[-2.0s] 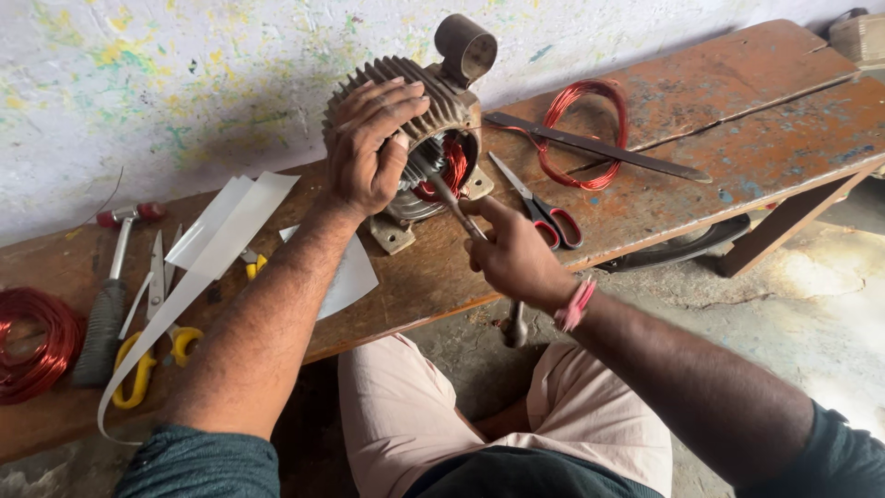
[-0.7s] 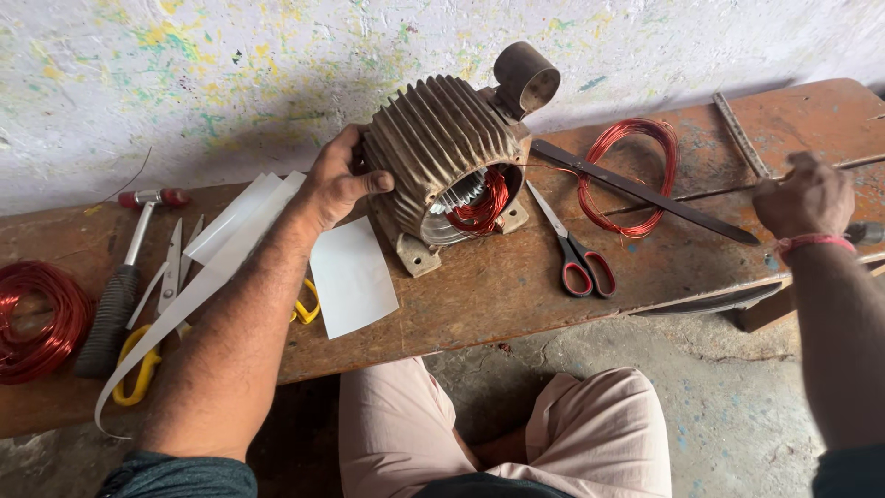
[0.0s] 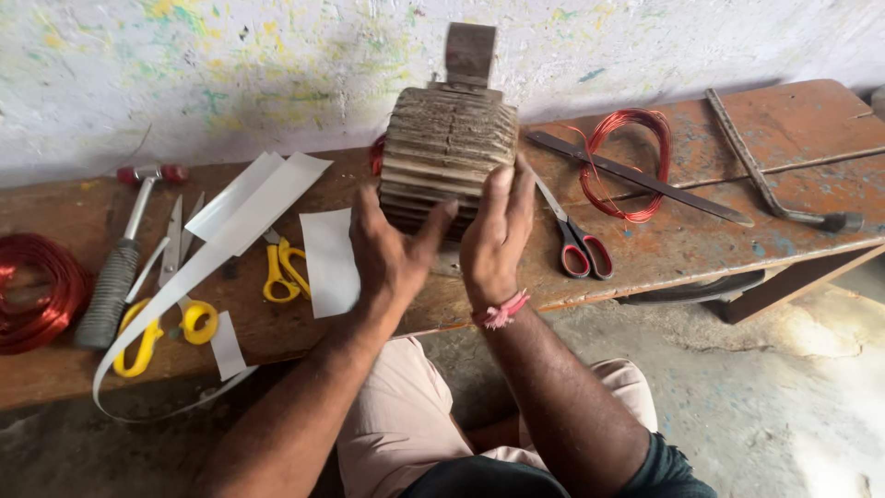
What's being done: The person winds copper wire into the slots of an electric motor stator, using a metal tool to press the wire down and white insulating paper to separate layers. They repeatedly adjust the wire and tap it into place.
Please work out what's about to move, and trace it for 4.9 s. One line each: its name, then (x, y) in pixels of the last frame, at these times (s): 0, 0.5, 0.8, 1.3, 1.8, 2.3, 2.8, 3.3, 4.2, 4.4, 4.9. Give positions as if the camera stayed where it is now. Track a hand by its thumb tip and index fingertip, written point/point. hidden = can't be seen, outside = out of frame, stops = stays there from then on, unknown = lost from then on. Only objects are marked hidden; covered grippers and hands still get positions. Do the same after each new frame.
ribbed metal motor stator: (448, 159) (481, 157) (497, 150) (488, 138) (496, 141) (486, 141) (493, 136) stops
copper wire winding: (378, 155) (459, 219) (484, 214) (467, 202) (469, 201) (478, 209) (478, 207) (479, 207) (474, 199) (476, 204) (492, 207)
left hand: (462, 209)/(408, 185) (639, 271)/(535, 184) (622, 260)/(560, 198) (468, 216)/(401, 183) (485, 208)/(420, 164) (475, 200)/(422, 158) (464, 195)/(421, 159) (458, 196)/(423, 163) (486, 213)/(427, 164) (482, 222)/(433, 179) (496, 248)/(503, 163)
right hand: (509, 175)/(508, 146) (543, 71)/(519, 90) (553, 87)/(549, 98) (492, 252)/(496, 211) (495, 236)/(490, 211) (510, 223)/(519, 210) (504, 198)/(510, 198) (507, 214)/(503, 199) (504, 233)/(499, 178) (511, 235)/(508, 176) (533, 199)/(529, 209)

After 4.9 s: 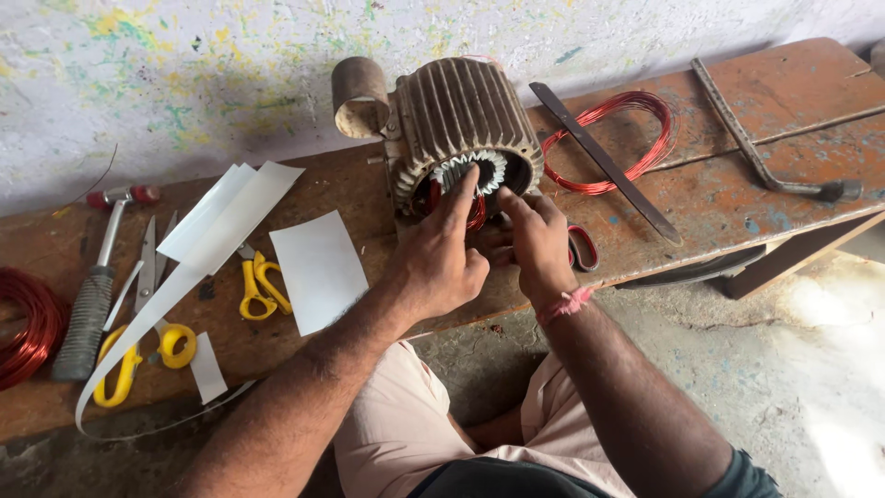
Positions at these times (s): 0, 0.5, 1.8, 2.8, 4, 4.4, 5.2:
L-shaped metal socket wrench: (747, 145) (747, 145) (606, 323) (504, 261) (509, 257) (511, 260) (504, 239)
copper wire winding: (459, 208) (442, 203) (450, 200) (452, 199) (456, 198) (455, 201) (449, 200)
left hand: (467, 250)/(466, 161) (485, 251)/(476, 176) (485, 279)/(471, 258) (478, 283)/(464, 264) (484, 285)/(467, 260) (483, 286)/(466, 258) (461, 235)/(453, 246)
right hand: (503, 195)/(501, 205) (581, 198)/(583, 199) (615, 371)/(627, 307) (508, 278)/(510, 230) (510, 277)/(517, 229) (515, 273)/(517, 229) (512, 256)/(497, 213)

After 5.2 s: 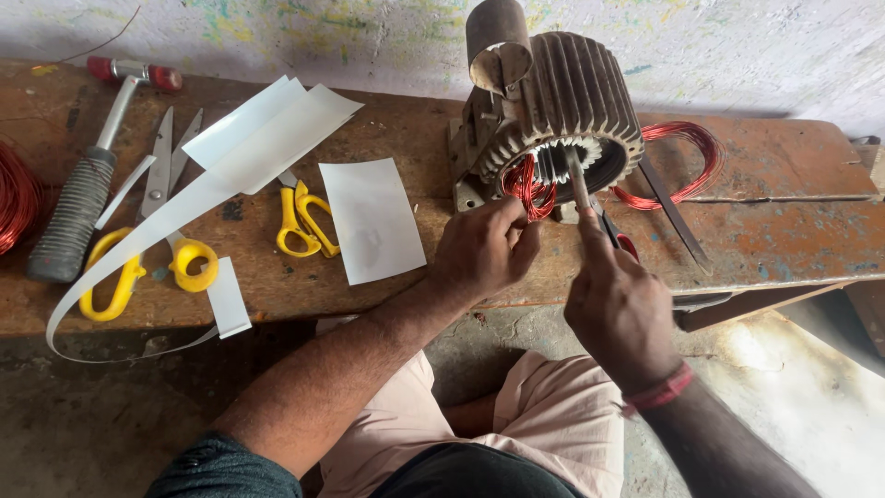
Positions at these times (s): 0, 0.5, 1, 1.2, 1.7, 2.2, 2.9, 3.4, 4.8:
L-shaped metal socket wrench: (595, 242) (576, 240) (580, 254) (583, 255) (584, 258) (588, 267) (593, 267) (592, 247) (595, 265)
left hand: (533, 227)/(518, 236) (538, 223)/(513, 204) (540, 219)/(521, 231) (540, 223)/(526, 230) (531, 203)/(515, 232) (505, 185)/(509, 211) (509, 190)/(508, 215) (507, 197)/(502, 229) (521, 210)/(512, 206)
right hand: (588, 259)/(583, 214) (578, 259)/(571, 216) (583, 270)/(574, 225) (588, 278)/(581, 231) (593, 285)/(581, 246) (591, 306)/(580, 261) (597, 296)/(584, 253) (586, 271)/(577, 229) (595, 300)/(583, 257)

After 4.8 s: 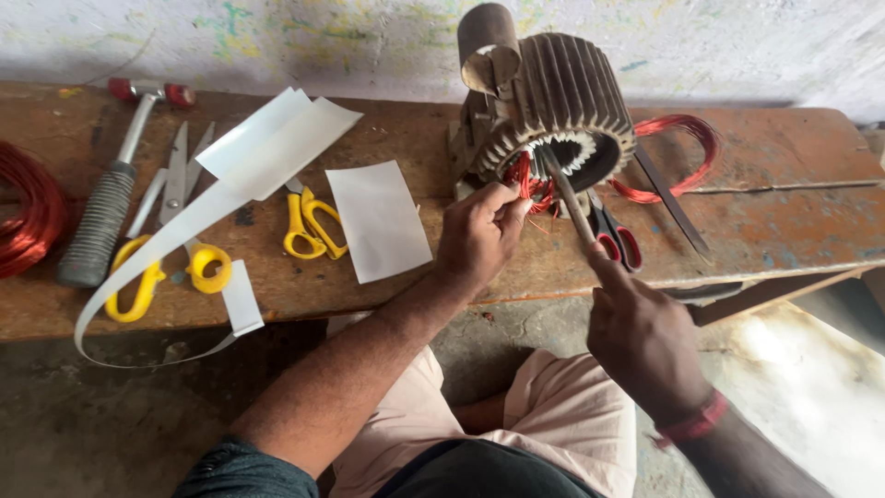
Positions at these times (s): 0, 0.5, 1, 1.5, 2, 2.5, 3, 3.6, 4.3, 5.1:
L-shaped metal socket wrench: (595, 253) (754, 289) (770, 175) (754, 174) stops
left hand: (523, 205)/(514, 201) (549, 219)/(537, 216) (538, 203)/(532, 219) (530, 208)/(508, 233) (533, 197)/(521, 191) (540, 197)/(523, 208) (532, 189)/(514, 217) (521, 202)/(505, 220) (529, 239)/(535, 200) (542, 240)/(543, 201)
right hand: (599, 290)/(586, 248) (763, 305)/(769, 294) (772, 191)/(769, 183) (597, 235)/(604, 218) (550, 220)/(541, 192) (558, 221)/(555, 189) (552, 176)/(629, 143) (555, 180)/(623, 153) (542, 226)/(546, 176) (625, 230)/(647, 205)

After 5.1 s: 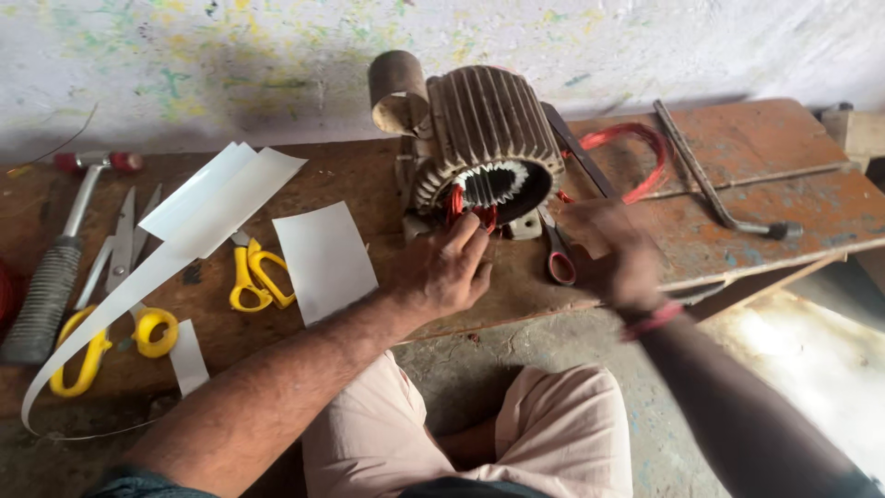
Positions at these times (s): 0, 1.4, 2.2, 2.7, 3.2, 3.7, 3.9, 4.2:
L-shaped metal socket wrench: (705, 181) (531, 265) (501, 269) (509, 278) (521, 279) (514, 254) (522, 270) (526, 289)
left hand: (489, 265)/(482, 228) (478, 289)/(474, 255) (468, 287)/(467, 256) (470, 284)/(467, 257) (475, 289)/(475, 253) stops
right hand: (570, 247)/(586, 221) (543, 297)/(526, 244) (508, 291)/(500, 245) (520, 313)/(514, 267) (526, 303)/(516, 254) (532, 285)/(512, 225) (534, 294)/(520, 254) (538, 319)/(522, 280)

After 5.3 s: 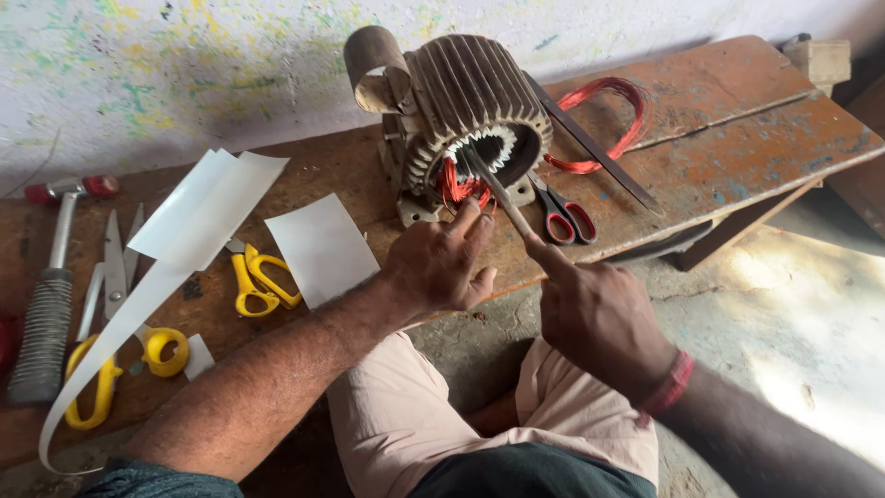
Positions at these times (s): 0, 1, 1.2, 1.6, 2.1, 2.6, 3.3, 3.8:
L-shaped metal socket wrench: (539, 249) (607, 276) (759, 194) (753, 131) (718, 138) (735, 144) (710, 109) (731, 87)
long flat dark metal blade: (593, 147) (593, 147) (593, 147) (593, 147) (593, 147) (604, 136) (633, 147) (633, 147)
copper wire winding: (462, 187) (461, 184) (458, 183) (464, 184) (461, 182) (467, 185) (480, 186) hidden
left hand: (486, 270)/(481, 217) (482, 262)/(477, 219) (482, 259)/(480, 216) (490, 266)/(482, 233) (463, 211)/(452, 221) (422, 199)/(420, 214) (458, 151)/(457, 142) (530, 89)/(516, 30)
right hand: (553, 280)/(530, 236) (637, 313)/(617, 279) (766, 218)/(768, 218) (748, 140)/(761, 139) (725, 138)/(736, 130) (673, 183)/(684, 164) (712, 129)/(711, 127) (560, 44)/(534, 54)

